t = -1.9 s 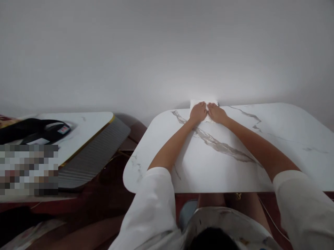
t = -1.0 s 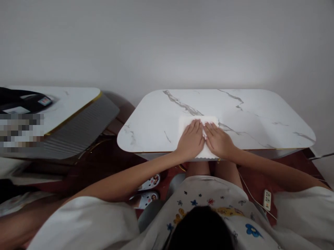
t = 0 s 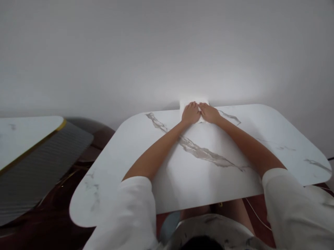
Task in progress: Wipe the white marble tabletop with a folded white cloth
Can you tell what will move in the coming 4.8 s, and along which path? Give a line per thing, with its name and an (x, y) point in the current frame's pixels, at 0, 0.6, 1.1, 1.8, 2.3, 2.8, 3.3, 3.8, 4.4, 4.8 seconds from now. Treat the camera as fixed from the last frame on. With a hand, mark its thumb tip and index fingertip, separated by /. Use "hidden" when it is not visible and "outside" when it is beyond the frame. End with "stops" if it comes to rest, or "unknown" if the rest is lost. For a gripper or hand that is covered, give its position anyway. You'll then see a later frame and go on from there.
folded white cloth: (195, 109) (209, 138) (231, 155) (214, 107) (229, 126) (256, 167) (235, 123) (241, 108) (270, 155) (288, 144)
left hand: (199, 111)/(197, 104) (215, 138)/(213, 126) (237, 157)/(234, 142) (219, 110)/(218, 104) (238, 128)/(235, 119) (261, 167)/(257, 152) (242, 123)/(239, 113) (245, 109)/(243, 102) (283, 157)/(276, 141) (303, 148)/(293, 134)
right hand: (201, 111)/(198, 105) (218, 138)/(215, 128) (243, 158)/(235, 144) (221, 111)/(218, 105) (239, 129)/(234, 119) (268, 167)/(256, 151) (243, 122)/(237, 115) (246, 108)/(242, 103) (281, 153)/(272, 139) (299, 145)/(287, 132)

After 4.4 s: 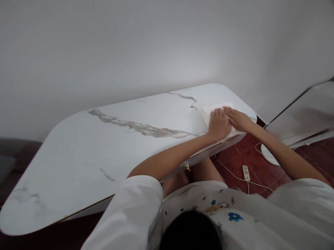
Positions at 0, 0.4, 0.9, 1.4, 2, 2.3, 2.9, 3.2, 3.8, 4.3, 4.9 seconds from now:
folded white cloth: (221, 122) (233, 111) (208, 91) (233, 96) (213, 129) (144, 154) (48, 148) (74, 118) (102, 119) (89, 178) (116, 125)
left hand: (228, 120)/(223, 110) (241, 111)/(235, 102) (215, 91)/(212, 86) (239, 96)/(237, 90) (216, 131)/(215, 118) (145, 158)/(149, 140) (54, 144)/(68, 131) (75, 118)/(85, 110) (99, 121)/(106, 111) (90, 175)/(92, 156) (118, 123)/(118, 113)
right hand: (228, 119)/(220, 109) (240, 110)/(232, 102) (215, 91)/(210, 86) (239, 97)/(234, 91) (217, 129)/(214, 118) (148, 155)/(148, 138) (56, 143)/(59, 130) (76, 117)/(78, 108) (99, 122)/(104, 110) (93, 177)/(93, 156) (123, 122)/(118, 113)

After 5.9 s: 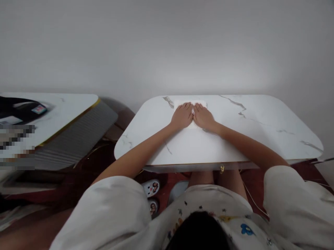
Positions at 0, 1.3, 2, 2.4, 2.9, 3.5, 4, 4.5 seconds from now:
folded white cloth: (190, 114) (203, 98) (212, 118) (226, 139) (222, 107) (234, 102) (236, 137) (247, 121)
left hand: (192, 113)/(193, 105) (205, 98)/(205, 92) (215, 118)/(215, 109) (231, 139)/(229, 126) (226, 108)/(225, 100) (236, 104)/(236, 97) (242, 136)/(241, 124) (255, 121)/(252, 113)
right hand: (194, 114)/(194, 105) (206, 98)/(205, 92) (217, 119)/(216, 110) (233, 140)/(229, 127) (228, 108)/(226, 101) (238, 104)/(238, 98) (245, 136)/(242, 125) (256, 122)/(251, 113)

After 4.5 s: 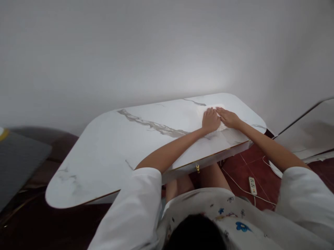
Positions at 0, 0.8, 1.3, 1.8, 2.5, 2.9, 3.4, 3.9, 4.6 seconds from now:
folded white cloth: (212, 118) (207, 102) (224, 133) (219, 113) (210, 98) (220, 113) (244, 124) (220, 99) (251, 115)
left hand: (218, 116)/(215, 110) (211, 102)/(210, 96) (229, 132)/(226, 121) (225, 111)/(223, 106) (215, 98)/(213, 94) (226, 114)/(224, 106) (250, 122)/(246, 114) (225, 100)/(223, 95) (257, 116)/(254, 107)
right hand: (219, 117)/(214, 110) (212, 103)/(210, 97) (233, 131)/(225, 121) (226, 113)/(222, 107) (216, 99)/(212, 94) (228, 114)/(223, 107) (250, 122)/(244, 115) (226, 100)/(223, 95) (257, 116)/(251, 109)

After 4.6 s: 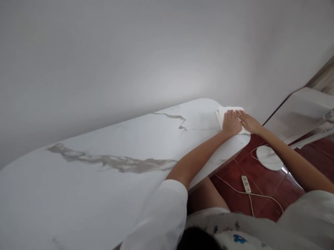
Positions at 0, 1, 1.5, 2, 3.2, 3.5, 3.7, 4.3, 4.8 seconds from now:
folded white cloth: (233, 120) (52, 246) outside (63, 144) (79, 164) (74, 143) (95, 132) (96, 185) (137, 182)
left hand: (239, 120)/(234, 111) (46, 249)/(60, 211) outside/(3, 176) (61, 148)/(67, 135) (82, 162)/(81, 149) (78, 142)/(79, 131) (95, 132)/(97, 123) (98, 183)/(98, 163) (139, 179)/(134, 161)
right hand: (239, 120)/(233, 113) (54, 249)/(54, 217) outside (62, 148)/(63, 137) (85, 162)/(80, 150) (80, 141)/(76, 133) (97, 132)/(96, 124) (101, 184)/(99, 165) (142, 178)/(134, 164)

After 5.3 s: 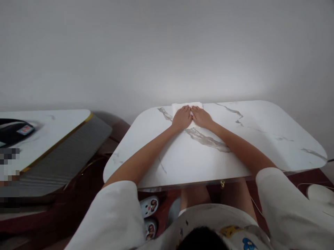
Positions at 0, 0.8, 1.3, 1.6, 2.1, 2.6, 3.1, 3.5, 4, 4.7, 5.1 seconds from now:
folded white cloth: (188, 115) (200, 126) (221, 150) (215, 125) (206, 105) (222, 121) (244, 154) (235, 123) (230, 103) (261, 148) (272, 129)
left hand: (190, 115)/(191, 107) (202, 126)/(204, 116) (226, 148)/(224, 133) (222, 125)/(220, 117) (210, 106)/(209, 100) (227, 122)/(225, 112) (254, 153)/(247, 139) (244, 121)/(240, 114) (236, 104)/(235, 99) (273, 149)/(269, 135) (282, 128)/(279, 121)
right hand: (193, 114)/(191, 108) (205, 126)/(204, 117) (229, 149)/(224, 136) (224, 126)/(220, 117) (212, 106)/(209, 100) (228, 122)/(226, 113) (255, 154)/(246, 139) (244, 123)/(237, 114) (238, 105)/(234, 100) (275, 148)/(266, 135) (281, 129)/(273, 120)

